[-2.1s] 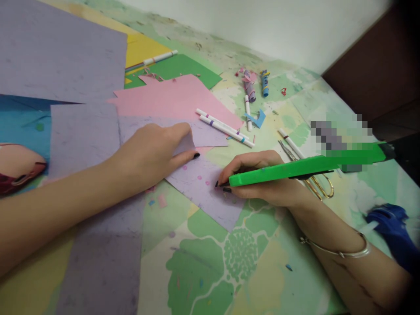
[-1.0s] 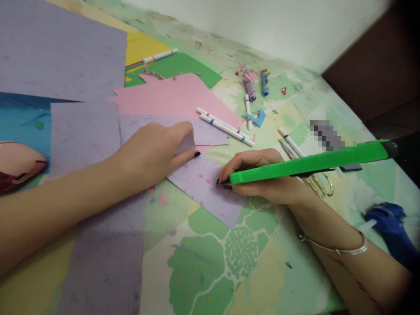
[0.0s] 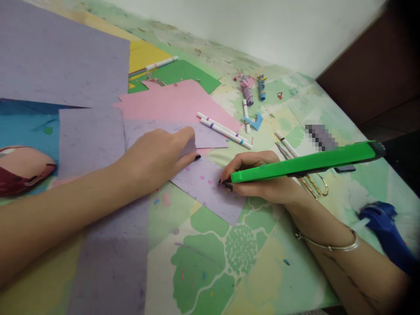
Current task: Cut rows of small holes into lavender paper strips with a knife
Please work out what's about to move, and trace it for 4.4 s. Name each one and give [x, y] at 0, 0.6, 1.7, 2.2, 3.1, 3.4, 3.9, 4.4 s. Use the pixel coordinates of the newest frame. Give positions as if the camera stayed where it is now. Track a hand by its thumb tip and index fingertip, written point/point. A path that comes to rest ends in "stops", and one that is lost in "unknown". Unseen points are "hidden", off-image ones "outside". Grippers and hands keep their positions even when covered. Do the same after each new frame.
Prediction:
green utility knife: [302, 165] [312, 162] [301, 167] [300, 167] [295, 164] [295, 163] [299, 166] [314, 171]
lavender paper strip with small holes: [196, 179] [196, 182] [201, 192] stops
left hand: [195, 153]/[184, 151] [190, 156]/[183, 145] [217, 198]/[214, 184] [218, 200]/[213, 184] [217, 203]/[215, 183] [219, 202]/[214, 182] [215, 201]/[216, 182] [215, 215]/[214, 187]
right hand: [230, 188]/[229, 184] [235, 180]/[234, 175] [230, 196]/[228, 189] [231, 196]/[227, 189] [232, 196]/[230, 189] stops

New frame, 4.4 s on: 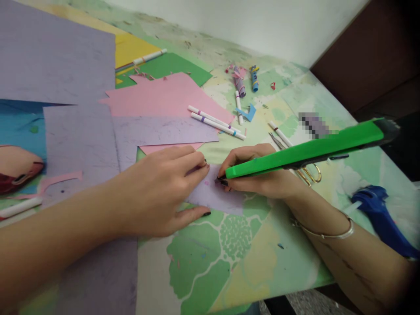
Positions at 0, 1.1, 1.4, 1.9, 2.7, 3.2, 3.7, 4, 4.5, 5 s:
green utility knife: [303, 155] [294, 155] [293, 155] [293, 155] [296, 155] [310, 163] [303, 178] [304, 170] [314, 177] [313, 177]
lavender paper strip with small holes: [194, 186] [198, 187] [197, 188] [197, 188] [197, 188] [198, 188] [203, 193] [203, 194] [206, 195] [206, 196]
left hand: [209, 205]/[207, 179] [210, 206]/[199, 185] [211, 207]/[199, 186] [211, 207]/[200, 184] [212, 207]/[201, 183] [211, 206]/[199, 187] [213, 201]/[195, 199] [217, 200]/[194, 199] [216, 200]/[193, 201] [217, 200]/[193, 202]

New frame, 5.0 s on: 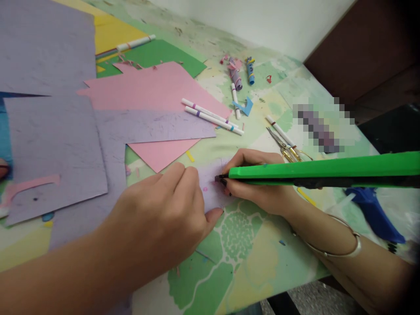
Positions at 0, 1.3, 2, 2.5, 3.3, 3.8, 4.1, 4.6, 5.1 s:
green utility knife: [318, 172] [318, 161] [321, 163] [325, 176] [325, 189] [325, 186] [329, 197] [350, 149] [395, 134]
lavender paper strip with small holes: [205, 196] [212, 199] [214, 200] [213, 201] [213, 202] [212, 201] [213, 201] [205, 202] [201, 201]
left hand: [217, 200]/[191, 203] [220, 208]/[214, 192] [221, 208]/[216, 190] [220, 206]/[216, 190] [219, 205]/[215, 189] [219, 207]/[215, 190] [219, 207]/[216, 190] [211, 210]/[201, 157] [208, 205]/[200, 167]
right hand: [227, 182]/[228, 181] [227, 180]/[230, 178] [226, 179]/[232, 179] [227, 180]/[231, 181] [226, 181]/[234, 183] [226, 181]/[235, 182] [224, 181]/[235, 183] [248, 155]/[257, 155] [290, 140]/[288, 136]

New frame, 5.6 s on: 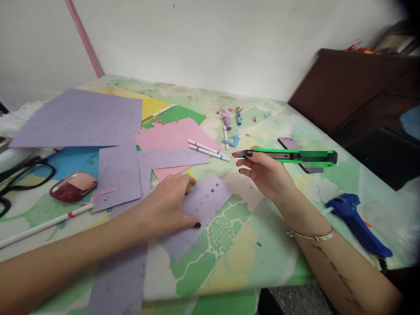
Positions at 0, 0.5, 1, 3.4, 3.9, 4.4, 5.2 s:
green utility knife: [287, 157] [285, 158] [277, 169] [256, 176] [259, 177] [264, 184] [262, 177]
lavender paper strip with small holes: [196, 208] [200, 182] [195, 179] hidden hidden [195, 197] [196, 197]
left hand: [197, 217]/[196, 191] [183, 177]/[199, 184] [178, 192]/[204, 192] unknown
right hand: [248, 152]/[246, 154] [247, 155]/[248, 155] [228, 182]/[234, 181] [214, 205]/[213, 200] [217, 206]/[216, 201] stops

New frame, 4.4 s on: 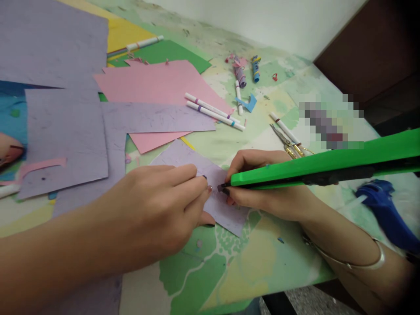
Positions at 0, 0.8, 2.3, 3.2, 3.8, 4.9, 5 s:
green utility knife: [322, 168] [315, 154] [318, 151] [332, 159] [310, 149] [315, 151] [315, 150]
lavender paper strip with small holes: [197, 179] [198, 180] [196, 205] [198, 222] [203, 225] [220, 226] [220, 226]
left hand: [223, 209]/[206, 200] [222, 214]/[203, 216] [201, 168]/[189, 178] [200, 178]/[184, 196] [206, 176]/[188, 190] [205, 173]/[183, 192] [204, 173]/[184, 192]

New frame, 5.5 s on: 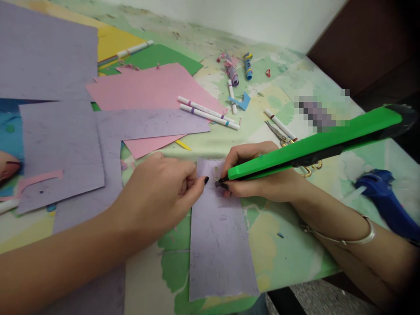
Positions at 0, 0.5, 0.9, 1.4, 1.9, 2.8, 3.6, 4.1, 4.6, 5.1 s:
green utility knife: [312, 148] [320, 160] [321, 160] [321, 150] [314, 166] [305, 165] [297, 170] [296, 184] [296, 183] [302, 178]
lavender paper strip with small holes: [220, 228] [221, 229] [225, 229] [219, 225] [209, 234] [215, 225] [218, 223] stops
left hand: [201, 177]/[180, 197] [200, 177]/[181, 197] [199, 180]/[180, 201] [206, 175]/[186, 184] [183, 172]/[172, 179] [193, 174]/[188, 166] [192, 177]/[184, 169] [191, 176]/[185, 169] [190, 178]/[184, 170] [191, 178]/[184, 173]
right hand: [227, 188]/[225, 182] [226, 186]/[225, 185] [226, 190]/[226, 185] [224, 183]/[228, 179] [220, 187]/[220, 185] [216, 187]/[215, 187] [216, 188]/[216, 189] [214, 193]/[219, 193] [218, 192]/[222, 194] [220, 192]/[222, 192]

